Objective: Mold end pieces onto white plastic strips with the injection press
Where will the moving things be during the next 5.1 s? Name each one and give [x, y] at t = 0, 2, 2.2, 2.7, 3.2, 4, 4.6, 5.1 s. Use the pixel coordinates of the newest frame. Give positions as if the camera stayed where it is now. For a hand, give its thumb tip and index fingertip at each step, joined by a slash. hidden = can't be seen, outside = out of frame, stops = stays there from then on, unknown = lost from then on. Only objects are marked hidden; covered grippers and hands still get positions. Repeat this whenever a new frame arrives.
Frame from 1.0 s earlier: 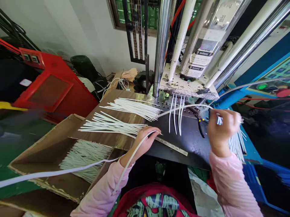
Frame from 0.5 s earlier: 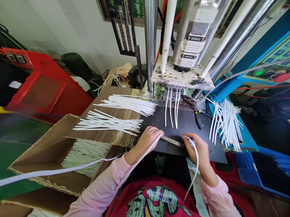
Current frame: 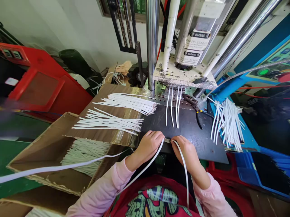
white plastic strip: [145, 169] [156, 166] stops
white plastic strip: [186, 170] [179, 170] stops
white plastic strip: hidden [143, 164] [137, 161] [148, 166] [154, 157] [154, 163] [156, 157] [156, 157]
white plastic strip: hidden [171, 109] [177, 116] [204, 119] [233, 167] [189, 164] [182, 149] [182, 149]
left hand: [162, 140]/[164, 140] [128, 145]/[134, 141] [152, 139]/[156, 138] [158, 139]/[160, 140] [157, 138]/[159, 138] [158, 140]/[161, 138] [158, 142]/[162, 140] [156, 141]/[162, 137]
right hand: [173, 142]/[171, 143] [191, 114]/[189, 113] [199, 125]/[198, 125] [228, 130]/[229, 130] [245, 130]/[248, 129] [178, 141]/[177, 142] [189, 117]/[186, 111] unknown

